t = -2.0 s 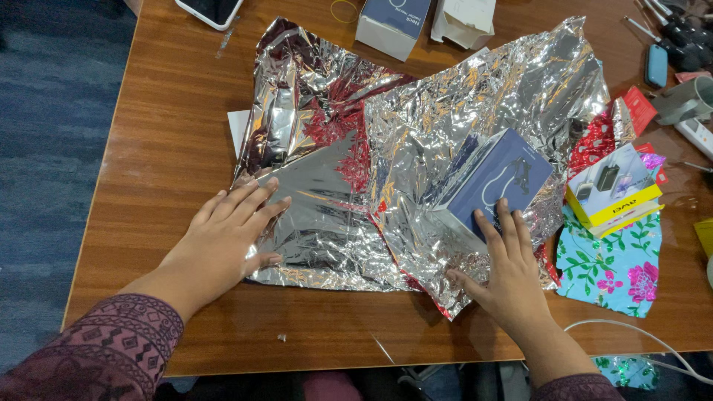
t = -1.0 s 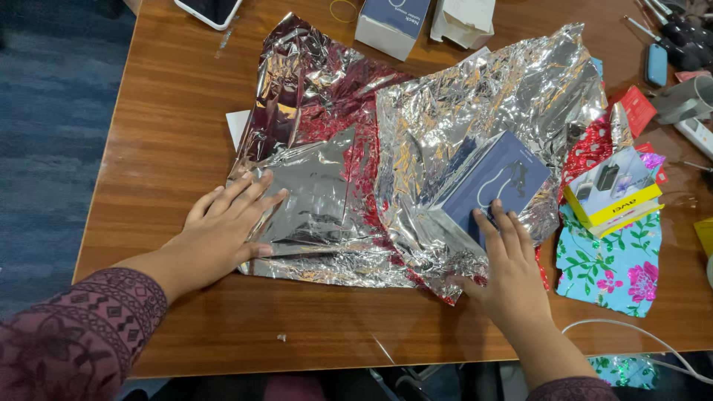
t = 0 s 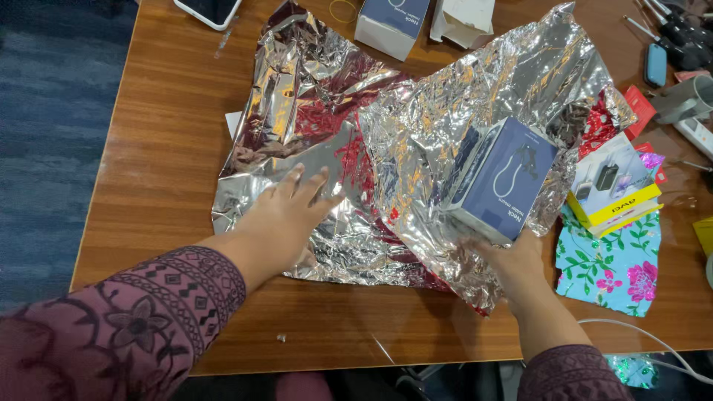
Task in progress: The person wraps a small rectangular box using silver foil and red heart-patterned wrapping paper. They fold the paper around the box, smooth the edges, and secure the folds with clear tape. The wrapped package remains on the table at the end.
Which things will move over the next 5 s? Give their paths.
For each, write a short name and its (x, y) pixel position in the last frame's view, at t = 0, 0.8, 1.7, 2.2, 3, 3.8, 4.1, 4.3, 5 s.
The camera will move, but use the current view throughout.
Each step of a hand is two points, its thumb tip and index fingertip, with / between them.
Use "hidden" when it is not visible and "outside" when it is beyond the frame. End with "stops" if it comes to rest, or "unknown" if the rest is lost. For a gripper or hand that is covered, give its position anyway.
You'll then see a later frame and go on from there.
blue neck holder mount box: (502, 182) (515, 209) (537, 192) (606, 174) (656, 177) stops
red heart-patterned foil wrapping sheet: (323, 162) (341, 168) (339, 174) (344, 179) (357, 189) (374, 232) (358, 232) (357, 232) (351, 226)
crinkled silver foil sheet with red heart backing: (479, 128) (503, 141) (545, 130) (549, 147) (622, 212) stops
left hand: (310, 263)/(343, 192) (297, 269)/(334, 196) (290, 267)/(324, 197) (283, 274)/(315, 202) (264, 247)/(274, 196) (257, 272)/(260, 237) (276, 254)/(282, 221) (295, 293)/(320, 247) (314, 280)/(341, 245)
right hand: (468, 243)/(502, 230) (528, 261)/(535, 248) (563, 224)/(573, 235) (635, 213)/(611, 198) (455, 298)/(453, 245) (478, 278)/(480, 254) (476, 282)/(474, 250) (471, 286)/(471, 253) (616, 197)/(679, 187)

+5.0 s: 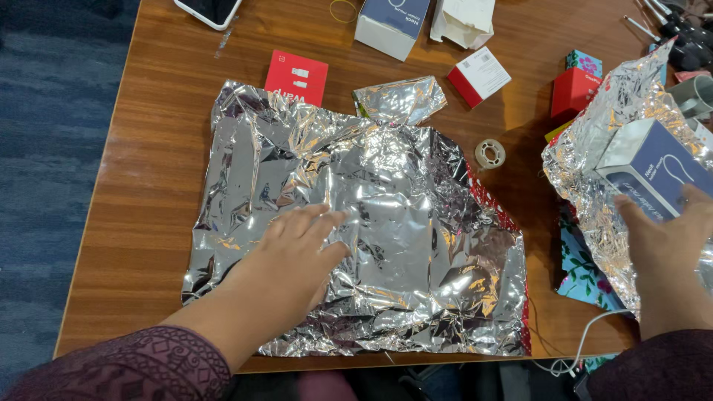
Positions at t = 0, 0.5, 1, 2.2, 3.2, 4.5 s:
blue neck holder mount box: (657, 173) (657, 173) (547, 182) (385, 220) (358, 234) (378, 203)
red heart-patterned foil wrapping sheet: (356, 228) (356, 229) (344, 233) (316, 211) (316, 211) (331, 198)
crinkled silver foil sheet with red heart backing: (613, 206) (637, 230) (619, 184) (615, 214) stops
left hand: (318, 281)/(345, 247) (296, 293)/(308, 263) (284, 289)/(301, 254) (334, 246)/(331, 240) (328, 273)/(306, 201) (252, 203)/(211, 150)
right hand: (621, 199)/(684, 189) (696, 228)/(709, 237) (585, 190)/(609, 205) (423, 258)/(409, 235) (406, 291)/(406, 243) (427, 292)/(442, 229)

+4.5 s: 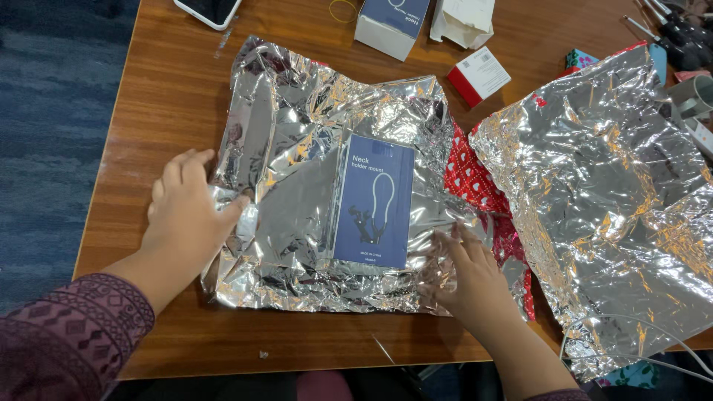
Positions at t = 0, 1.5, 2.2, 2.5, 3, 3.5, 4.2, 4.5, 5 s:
blue neck holder mount box: (373, 202) (372, 202) (386, 229) (370, 202) (382, 184) hidden hidden hidden hidden
red heart-patterned foil wrapping sheet: (323, 195) (412, 202) (371, 209) (324, 206) (362, 218) (382, 198) (391, 198) stops
left hand: (246, 203)/(205, 151) (360, 183)/(360, 183) (410, 119)/(413, 130) (263, 150)/(273, 149) (348, 246)/(337, 191) (352, 246)/(366, 164) (344, 252)/(368, 177) stops
right hand: (423, 290)/(438, 226) (384, 281)/(374, 236) (385, 281)/(374, 236) (382, 282)/(374, 234) (386, 282)/(378, 229) (393, 287)/(381, 243) (410, 238)/(403, 217) (407, 224)/(426, 204) (407, 280)/(427, 244)

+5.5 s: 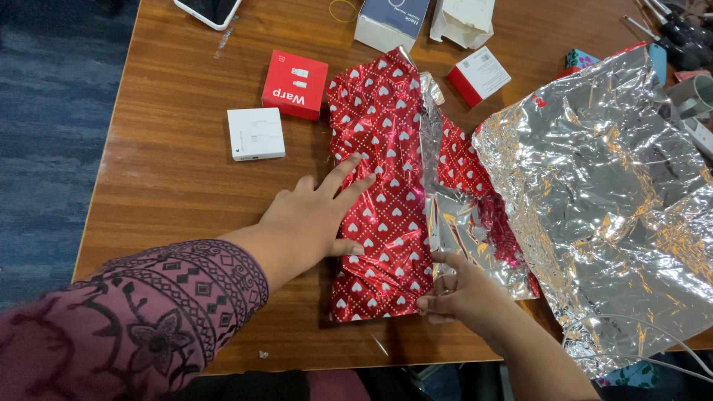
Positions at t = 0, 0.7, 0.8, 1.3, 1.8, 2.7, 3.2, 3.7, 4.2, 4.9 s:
red heart-patterned foil wrapping sheet: (396, 195) (395, 194) (395, 195) (397, 198) (397, 198) (398, 198) (401, 199) (403, 205) stops
red Warp box: (294, 84) (294, 84) (294, 84) (302, 80) (296, 63) stops
left hand: (355, 257)/(369, 177) (354, 261)/(369, 179) (354, 248)/(369, 166) (335, 126)/(315, 137) (349, 130)/(337, 141) (370, 153)/(373, 135) (368, 267)/(389, 208) (359, 262)/(395, 194) (348, 266)/(404, 192) (351, 254)/(406, 189)
right hand: (420, 301)/(431, 261) (384, 287)/(367, 247) (390, 286)/(370, 249) (395, 275)/(375, 250) (392, 277)/(373, 248) (394, 286)/(375, 255) (392, 284)/(379, 254) (419, 268)/(418, 236) (427, 258)/(425, 253) (424, 223)/(424, 213)

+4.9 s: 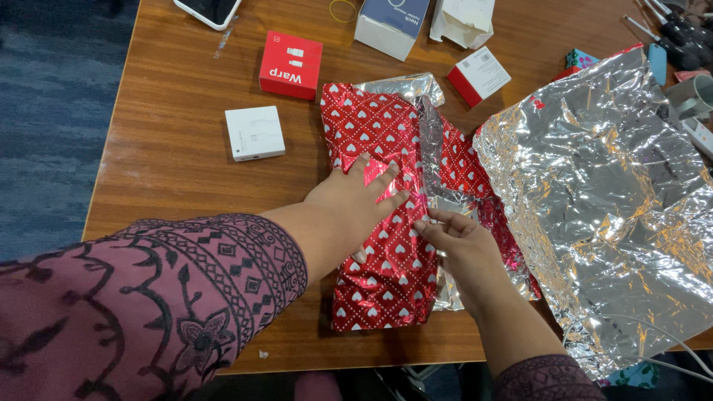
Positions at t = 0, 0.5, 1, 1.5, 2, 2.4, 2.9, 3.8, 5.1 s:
crinkled silver foil sheet with red heart backing: (607, 206) (607, 206) (607, 206) (607, 206) (608, 207) (625, 186) (653, 268) (680, 254) (680, 254)
roll of clear tape: hidden hidden hidden hidden hidden (489, 145) (489, 145) (523, 178) (579, 211)
left hand: (350, 256)/(406, 191) (357, 262)/(407, 192) (357, 266)/(407, 194) (351, 260)/(414, 194) (356, 265)/(418, 187) (362, 233)/(393, 186) (360, 231)/(384, 178) (358, 252)/(380, 204) (537, 225)/(540, 194)
right hand: (424, 225)/(424, 215) (426, 236)/(418, 242) (426, 225)/(420, 228) (414, 247)/(412, 247) (497, 253)/(501, 246) (556, 247)/(592, 243) (630, 203)/(661, 181) (526, 188)/(542, 170) (608, 246)/(577, 186)

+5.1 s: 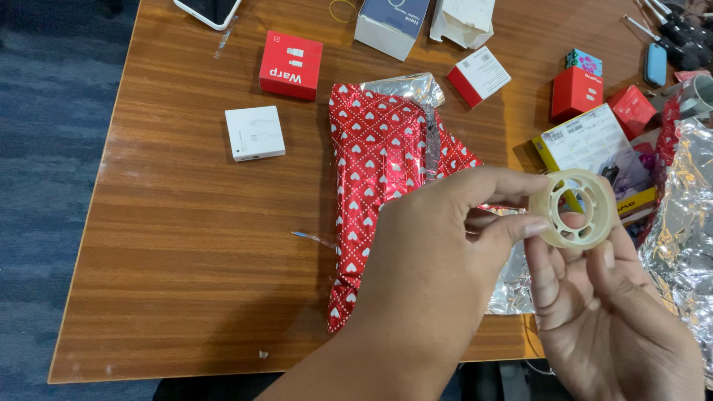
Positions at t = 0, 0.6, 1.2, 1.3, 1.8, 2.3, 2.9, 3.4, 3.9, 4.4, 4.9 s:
roll of clear tape: (573, 208) (500, 231) (489, 258) (480, 265) (449, 310) (450, 269) (420, 278) (411, 291) (377, 260) (393, 259) (417, 275)
left hand: (534, 224)/(538, 195) (465, 221)/(454, 224) (453, 248)/(446, 239) (448, 249)/(441, 245) (438, 275)/(441, 237) (481, 306)/(445, 257) (434, 316)/(426, 278) (442, 321)/(405, 309) (411, 268)/(381, 266) (420, 268)/(416, 259) (440, 284)/(454, 238)
right hand: (604, 246)/(575, 187) (495, 258)/(499, 201) (466, 261)/(476, 249) (467, 269)/(474, 265) (444, 283)/(449, 280) (489, 242)/(468, 243) (476, 262)/(460, 251) (480, 257)/(453, 269) (494, 257)/(468, 254) (479, 262)/(475, 254) (517, 247)/(501, 236)

